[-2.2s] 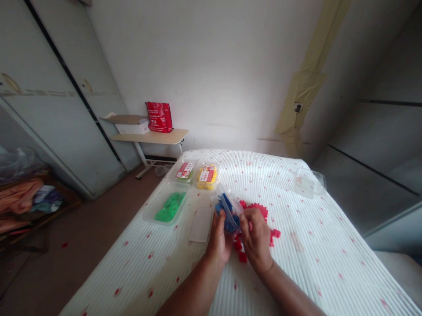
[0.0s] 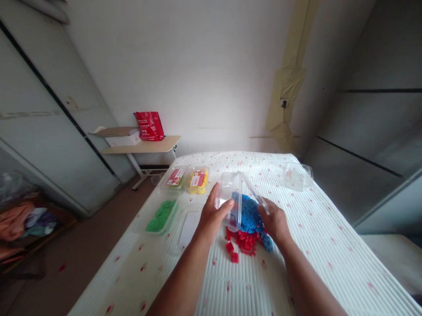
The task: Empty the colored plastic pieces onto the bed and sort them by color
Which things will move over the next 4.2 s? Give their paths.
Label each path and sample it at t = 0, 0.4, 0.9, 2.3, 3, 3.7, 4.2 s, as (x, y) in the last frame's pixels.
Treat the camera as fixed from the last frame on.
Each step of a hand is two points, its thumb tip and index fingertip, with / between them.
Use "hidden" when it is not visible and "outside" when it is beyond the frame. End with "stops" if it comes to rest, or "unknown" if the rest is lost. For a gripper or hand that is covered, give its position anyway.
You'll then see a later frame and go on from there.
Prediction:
small clear plastic tub: (229, 200) (225, 202) (216, 199) (212, 207) (261, 164) (269, 170) (267, 175)
clear lid with red label: (254, 192) (254, 194) (250, 195) (224, 198) (228, 206) stops
left hand: (228, 202)/(217, 186) (213, 201)/(215, 194) (199, 203)/(213, 197) (198, 205)/(214, 196) (212, 208)/(209, 199) stops
right hand: (261, 206)/(257, 199) (260, 206)/(255, 198) (260, 209)/(253, 200) (230, 232)/(224, 219) (271, 176)/(268, 177) (279, 181)/(278, 176) (286, 184)/(281, 180)

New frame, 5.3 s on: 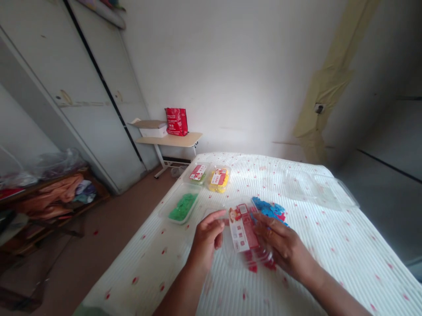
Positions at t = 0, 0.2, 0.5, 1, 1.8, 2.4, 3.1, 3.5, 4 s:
clear lid with red label: (243, 233) (239, 251) (229, 237) (216, 221) (205, 224) (206, 224) (211, 221) stops
large clear plastic tub: (181, 205) (181, 205) (181, 205) (181, 205) (181, 205) (181, 205) (180, 205) (180, 208) (219, 224)
large clear plastic lid: (180, 203) (180, 203) (180, 203) (180, 203) (180, 203) (180, 203) (180, 202) (179, 205) (220, 221)
green plastic gear pieces: (183, 207) (183, 207) (183, 207) (183, 207) (183, 207) (183, 207) (182, 206) (180, 210) (216, 225)
left hand: (225, 223)/(225, 213) (224, 241)/(226, 228) (224, 264)/(225, 244) (207, 238)/(206, 241) (194, 252)/(193, 237) (195, 249)/(194, 235) (164, 226)/(159, 219) (164, 226)/(162, 219) (200, 212)/(218, 210)
right hand: (266, 238)/(254, 229) (257, 253)/(247, 247) (241, 235)/(232, 237) (241, 204)/(238, 194) (226, 206)/(221, 204) (227, 209)/(223, 209) (183, 220)/(183, 218) (183, 227)/(181, 220) (240, 257)/(229, 242)

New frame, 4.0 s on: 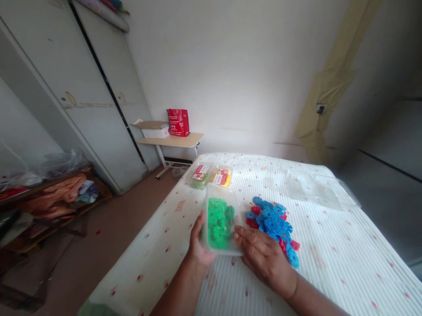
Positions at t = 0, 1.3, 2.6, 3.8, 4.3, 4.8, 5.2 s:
large clear plastic tub: (222, 222) (255, 218) (250, 218) (245, 209) stops
large clear plastic lid: (224, 219) (261, 214) (252, 214) (249, 205) (248, 199) stops
green plastic gear pieces: (220, 223) (252, 221) (247, 221) (243, 212) stops
left hand: (204, 210)/(221, 209) (248, 204)/(251, 204) (234, 202)/(252, 205) (232, 207)/(243, 202) (223, 205)/(247, 198) (247, 217)/(247, 203) (246, 215)/(247, 205)
right hand: (243, 254)/(233, 239) (276, 243)/(278, 244) (272, 245)/(266, 244) (256, 224)/(255, 230) (266, 218)/(264, 220) (257, 223)/(257, 227) (259, 218)/(258, 223)

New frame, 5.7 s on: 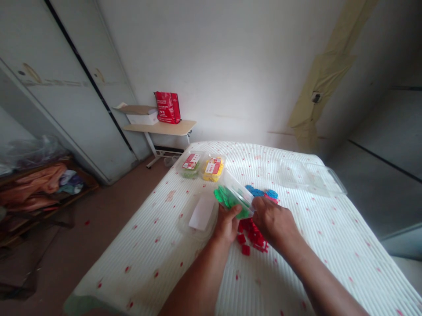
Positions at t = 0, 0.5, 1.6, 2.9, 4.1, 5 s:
large clear plastic tub: (233, 197) (230, 196) (233, 197) (234, 200) (245, 213) (247, 215)
large clear plastic lid: (239, 191) (232, 188) (237, 192) (243, 189) (258, 195) (293, 161)
green plastic gear pieces: (231, 201) (230, 199) (232, 200) (234, 201) (241, 213) (243, 213)
left hand: (241, 206)/(232, 188) (232, 201)/(230, 188) (226, 198)/(236, 195) (230, 201)/(236, 191) (227, 198)/(246, 201) (230, 199)/(249, 201)
right hand: (259, 208)/(258, 212) (253, 204)/(248, 204) (256, 219)/(252, 218) (263, 203)/(256, 200) (271, 197)/(267, 193) (268, 183)/(265, 181)

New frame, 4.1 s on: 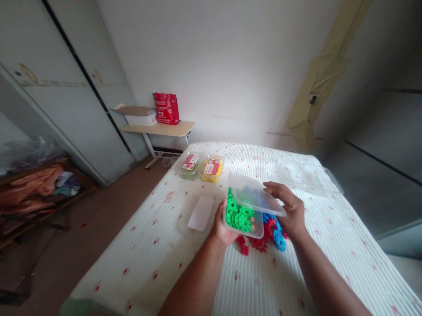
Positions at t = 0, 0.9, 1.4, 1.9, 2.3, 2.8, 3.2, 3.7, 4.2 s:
large clear plastic tub: (243, 213) (245, 215) (240, 204) (253, 202) (265, 194) (259, 189) (263, 166) (257, 167) (262, 169)
large clear plastic lid: (256, 195) (289, 161) (316, 188) (305, 187) (301, 187) (290, 193) (310, 188) (317, 190) (323, 191)
green plastic gear pieces: (239, 213) (241, 213) (236, 206) (249, 207) (260, 211) (270, 218) stops
left hand: (225, 199)/(244, 201) (228, 200)/(247, 201) (236, 198)/(239, 195) (236, 189)/(239, 182) (245, 184)/(243, 175) (256, 189)/(241, 170) (245, 160)/(249, 167) (247, 162)/(245, 167) (253, 167)/(249, 165)
right hand: (268, 197)/(264, 193) (265, 183)/(262, 182) (289, 202)/(286, 200) (284, 204)/(279, 203) (283, 204)/(277, 203) (286, 205)/(280, 207) (292, 203)/(286, 203) (293, 203)/(287, 203) (295, 203)/(289, 203)

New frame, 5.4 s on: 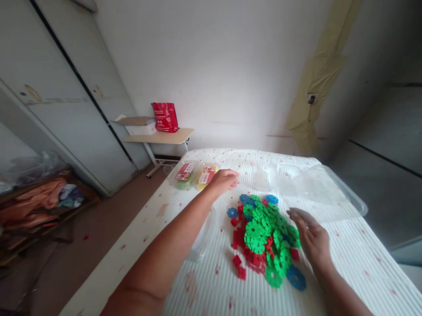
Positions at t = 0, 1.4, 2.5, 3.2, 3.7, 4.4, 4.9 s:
clear lid with red label: (200, 236) (193, 228) (183, 241) stops
large clear plastic lid: (322, 194) (180, 260) (172, 252) stops
lidded tub of yellow pieces: (206, 176) (206, 176) (206, 176) (208, 181) (220, 194) (235, 215) (232, 217)
left hand: (237, 178)/(240, 176) (184, 224)/(188, 212) (171, 227)/(172, 217) (168, 223)/(172, 216) (190, 219)/(192, 207) (230, 216)/(238, 208) (232, 223)/(235, 215)
right hand: (293, 214)/(289, 213) (200, 265)/(205, 273) (213, 220)/(211, 216) (214, 190)/(213, 190) (233, 206)/(233, 209) (249, 246)/(251, 238) (247, 245)/(246, 248)

